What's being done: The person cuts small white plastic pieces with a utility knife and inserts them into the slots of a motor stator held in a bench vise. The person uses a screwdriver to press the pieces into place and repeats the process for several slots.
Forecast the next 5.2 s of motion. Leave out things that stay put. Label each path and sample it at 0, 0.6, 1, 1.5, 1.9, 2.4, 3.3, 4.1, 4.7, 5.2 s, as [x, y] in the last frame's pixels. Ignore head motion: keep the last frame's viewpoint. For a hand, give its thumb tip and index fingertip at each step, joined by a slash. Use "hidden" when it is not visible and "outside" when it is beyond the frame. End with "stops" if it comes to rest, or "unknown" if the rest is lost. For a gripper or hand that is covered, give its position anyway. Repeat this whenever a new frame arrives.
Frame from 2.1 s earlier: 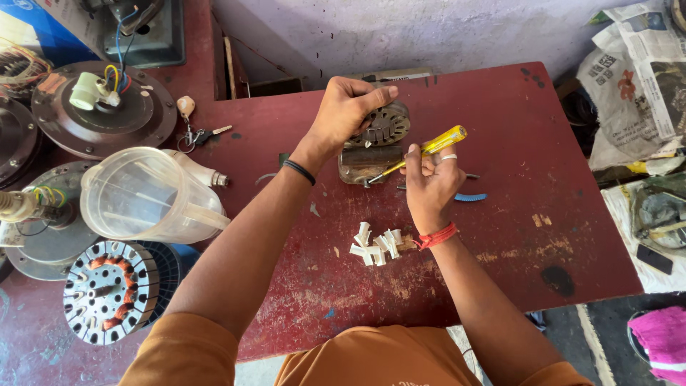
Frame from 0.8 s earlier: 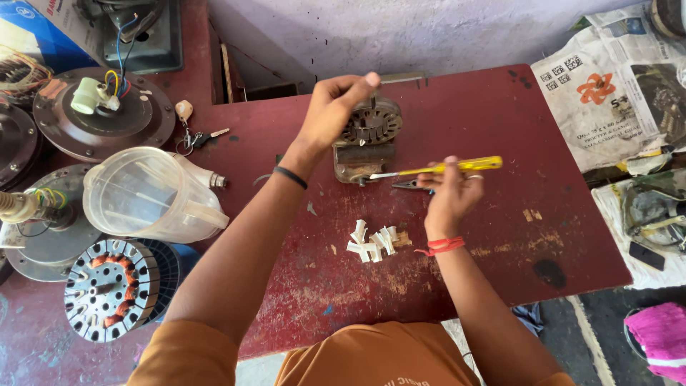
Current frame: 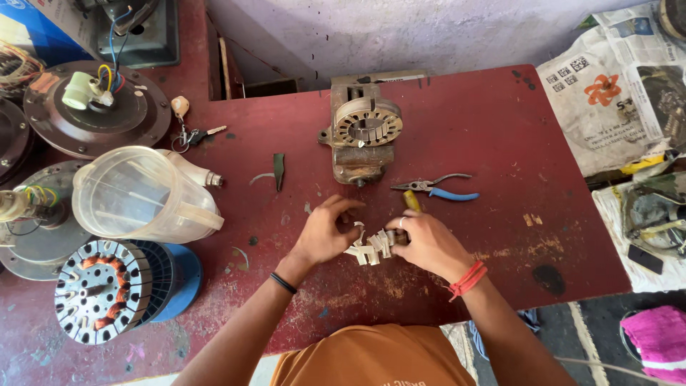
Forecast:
yellow screwdriver: [418, 214] [418, 214] [418, 214] [418, 214] [432, 232] [398, 220] [403, 198] [379, 257] [381, 248] [385, 248]
small white plastic piece: hidden [375, 180] [356, 193] [346, 193] [335, 193] [333, 210] [330, 200] [333, 197] [341, 208] [344, 211]
pile of white plastic pieces: [371, 246] [371, 246] [371, 246] [371, 246] [371, 246] [371, 246] [405, 211] [412, 213] stops
left hand: [357, 231]/[362, 205] [373, 184]/[379, 177] [345, 184]/[353, 189] [346, 188]/[344, 182] [333, 191]/[329, 186] [330, 207]/[328, 201] [325, 198]/[324, 192] [331, 201]/[328, 194] [343, 210]/[340, 202] [342, 209]/[342, 203]
right hand: [397, 248]/[391, 229] [381, 185]/[385, 179] [365, 195]/[362, 188] [425, 226]/[434, 203] [441, 248]/[445, 238] [364, 223]/[365, 215] [384, 206]/[368, 213] [350, 228]/[360, 229] [352, 219]/[353, 213] [354, 219]/[355, 214]

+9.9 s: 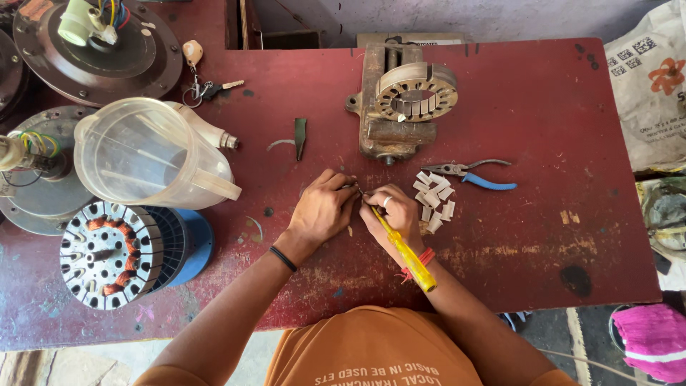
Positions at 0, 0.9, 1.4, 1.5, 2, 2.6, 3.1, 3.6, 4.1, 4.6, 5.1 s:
yellow screwdriver: [394, 236] [404, 240] [403, 237] [403, 237] [406, 233] [403, 234] [405, 234] [405, 233] [404, 230] [412, 217] [413, 227]
left hand: [353, 199]/[357, 188] [345, 198]/[357, 185] [352, 195]/[351, 186] [351, 195]/[352, 187] [353, 195]/[353, 186] [351, 194]/[357, 179] [353, 193]/[350, 175] [354, 182]/[347, 167] [354, 185]/[346, 164] [358, 193]/[346, 174] [347, 193]/[339, 186]

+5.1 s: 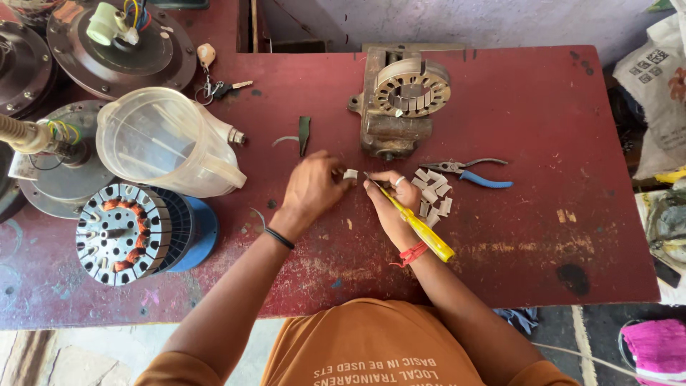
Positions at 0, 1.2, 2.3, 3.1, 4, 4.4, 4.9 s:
yellow screwdriver: [408, 216] [399, 205] [391, 206] [386, 211] hidden hidden hidden
left hand: [346, 183]/[339, 176] [347, 178]/[353, 168] [346, 186]/[365, 157] [348, 181]/[353, 165] [348, 182]/[355, 164] [350, 180]/[346, 166] [340, 179]/[344, 171]
right hand: [367, 183]/[369, 179] [364, 181]/[367, 179] [360, 179]/[363, 176] [359, 182]/[363, 180] [362, 305]/[359, 296] [364, 324]/[357, 314] [376, 315]/[372, 302]

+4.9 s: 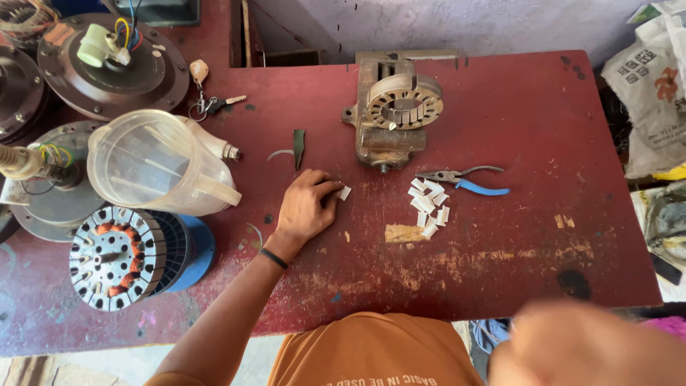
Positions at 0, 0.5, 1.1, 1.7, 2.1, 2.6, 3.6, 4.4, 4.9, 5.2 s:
yellow screwdriver: hidden [414, 215] [402, 202] [395, 201] [396, 204] [395, 201] [396, 199] [402, 201] [399, 205] [395, 210]
right hand: [372, 360]/[367, 345] [362, 201]/[361, 197] [354, 199]/[356, 195] [351, 199]/[350, 194] [351, 199]/[352, 196] [351, 199]/[354, 194] [352, 201]/[356, 197] stops

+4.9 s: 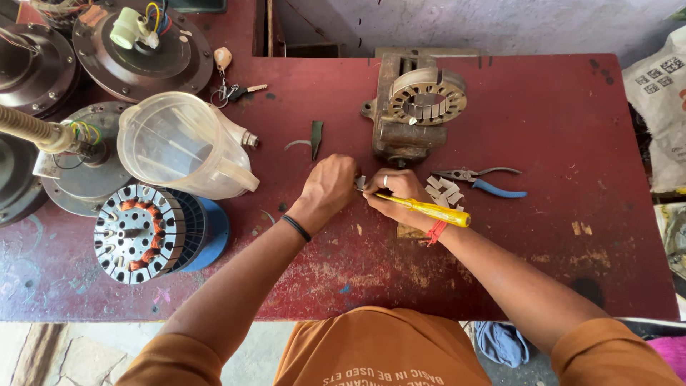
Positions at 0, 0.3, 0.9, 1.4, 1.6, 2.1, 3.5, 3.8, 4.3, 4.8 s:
yellow screwdriver: [413, 204] [408, 209] [537, 222] [521, 201] [518, 207] stops
small white plastic piece: [360, 182] [361, 184] [360, 187] [366, 180] [375, 181] [397, 184] [416, 127] [416, 126] [419, 126] [424, 127]
left hand: [349, 179]/[346, 182] [349, 181]/[346, 183] [355, 191]/[352, 182] [368, 184]/[370, 166] [376, 183]/[377, 175] [391, 172]/[394, 186] [403, 175]/[415, 129] [402, 176]/[415, 129] [401, 177]/[415, 121] [398, 187]/[415, 125]
right hand: [368, 199]/[371, 194] [369, 199]/[371, 195] [470, 206]/[473, 202] [510, 219]/[521, 217] [482, 208]/[499, 192] [399, 198]/[403, 169] [421, 137]/[425, 125] [419, 138]/[423, 125] [421, 140]/[423, 125] [419, 147]/[426, 126]

